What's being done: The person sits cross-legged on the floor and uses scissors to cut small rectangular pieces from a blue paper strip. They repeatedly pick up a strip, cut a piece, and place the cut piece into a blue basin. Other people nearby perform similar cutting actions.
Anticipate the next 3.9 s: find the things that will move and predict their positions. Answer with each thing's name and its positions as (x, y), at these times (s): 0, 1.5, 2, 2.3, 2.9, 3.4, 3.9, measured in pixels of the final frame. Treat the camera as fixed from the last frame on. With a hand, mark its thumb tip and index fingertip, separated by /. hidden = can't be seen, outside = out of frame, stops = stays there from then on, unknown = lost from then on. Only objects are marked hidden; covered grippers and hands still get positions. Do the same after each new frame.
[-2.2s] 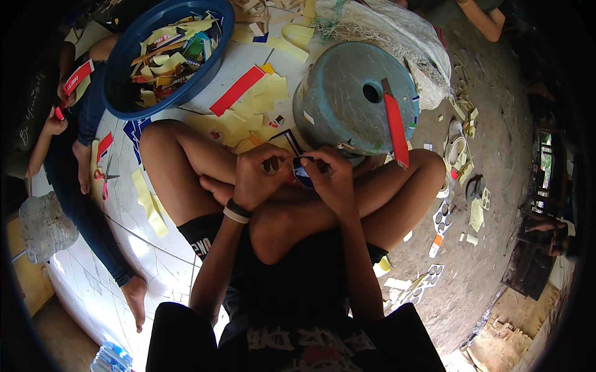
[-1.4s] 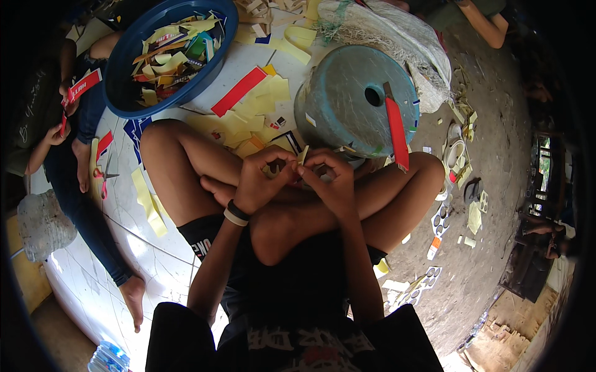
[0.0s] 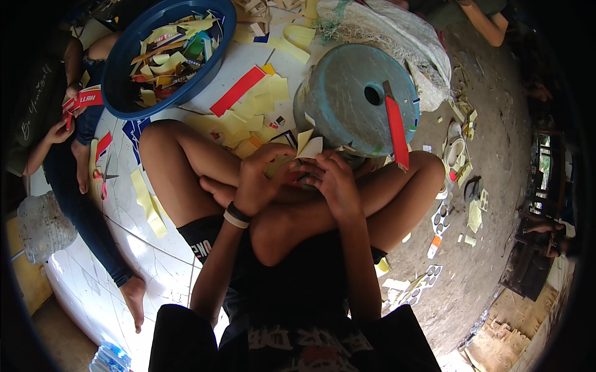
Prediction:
small blue sticker with white underside: (311, 148) (298, 159) (300, 150) (306, 148) (317, 149) (317, 149) (303, 150)
yellow backing paper with blue offcut: (303, 140) (264, 142) (191, 64) hidden hidden hidden hidden
blue and cream U-shaped craft frame: (288, 138) (288, 138) (288, 138) (288, 138) (291, 140) (274, 138) (275, 141)
left hand: (290, 164)/(290, 151) (259, 139)/(257, 136) (168, 67)/(157, 63) (278, 156)/(279, 146) (290, 181)/(301, 167) (270, 141)/(267, 126) (268, 137)/(261, 135)
right hand: (322, 158)/(316, 156) (310, 164)/(305, 162) (311, 158)/(306, 154) (318, 160)/(307, 150) (329, 161)/(313, 146) (330, 162)/(313, 145) (309, 163)/(310, 150)

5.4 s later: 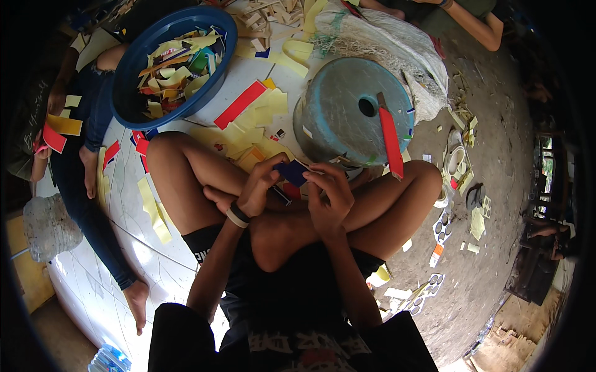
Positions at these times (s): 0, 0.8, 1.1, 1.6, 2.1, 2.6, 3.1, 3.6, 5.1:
small blue sticker with white underside: (293, 172) (291, 173) (289, 174) (285, 169) (300, 169) (304, 167) (303, 172) (300, 168) (296, 165)
blue and cream U-shaped craft frame: (281, 190) (279, 190) (279, 190) (276, 177) (279, 172) (281, 170) (281, 169) (279, 168) (289, 183)
left hand: (277, 170)/(288, 169) (276, 162)/(284, 170) (281, 165)/(280, 171) (275, 166)/(268, 170) (290, 174)/(284, 170) (291, 173)/(287, 168) (293, 170)/(289, 169) (290, 167)/(289, 172) (286, 167)/(288, 149)
right hand: (310, 178)/(307, 171) (306, 179)/(302, 173) (304, 181)/(299, 174) (292, 182)/(299, 161) (296, 177)/(293, 170) (299, 174)/(297, 171) (310, 165)/(298, 167) (293, 178)/(301, 152) (303, 177)/(301, 170)

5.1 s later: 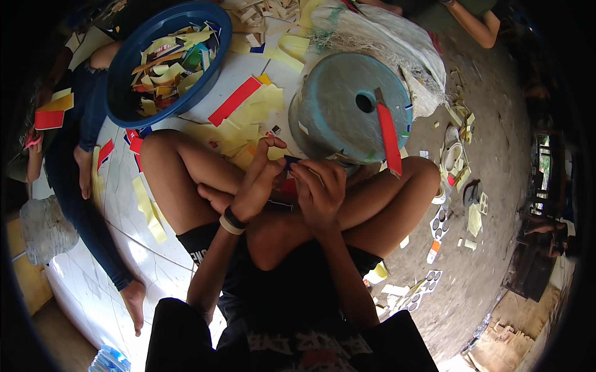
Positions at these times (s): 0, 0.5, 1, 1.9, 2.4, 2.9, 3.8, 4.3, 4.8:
blue and cream U-shaped craft frame: (285, 181) (289, 177) (290, 176) (269, 173) (264, 167) (263, 172) (266, 171) (288, 179) (276, 158)
left hand: (282, 164)/(283, 146) (281, 170)/(290, 159) (281, 171)/(289, 161) (260, 156)/(256, 152) (252, 148)/(247, 145) (245, 144)/(246, 148) (254, 148)/(253, 144) (258, 179)/(258, 166) (249, 177)/(245, 171)
right hand: (299, 174)/(297, 167) (300, 172)/(298, 165) (301, 170)/(301, 163) (302, 166)/(293, 153) (280, 196)/(276, 187) (282, 196)/(280, 193) (283, 202)/(279, 197) (332, 167)/(322, 179) (323, 160)/(288, 162)

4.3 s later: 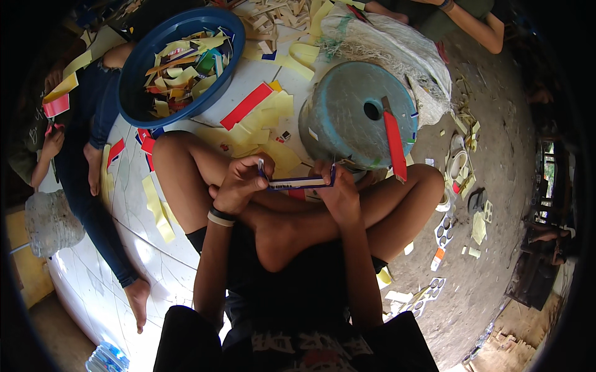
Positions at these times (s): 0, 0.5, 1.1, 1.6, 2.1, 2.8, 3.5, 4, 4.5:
blue and cream U-shaped craft frame: (298, 182) (287, 162) (279, 176) (278, 174) (285, 179) (293, 186) (274, 176) (291, 184) (297, 185)
left hand: (269, 182)/(269, 170) (260, 179)/(256, 174) (278, 171)/(275, 172) (265, 157)/(273, 166) (273, 163)/(269, 179) (287, 169)/(286, 186) (261, 159)/(264, 177) (280, 168)/(272, 183) (284, 165)/(288, 188)
right hand: (340, 172)/(330, 183) (332, 165)/(298, 166) (286, 188)/(290, 179) (284, 191)/(286, 182) (287, 194)/(288, 189) (293, 194)/(301, 194) (285, 194)/(286, 174) (287, 195)/(293, 187) (294, 195)/(300, 194)

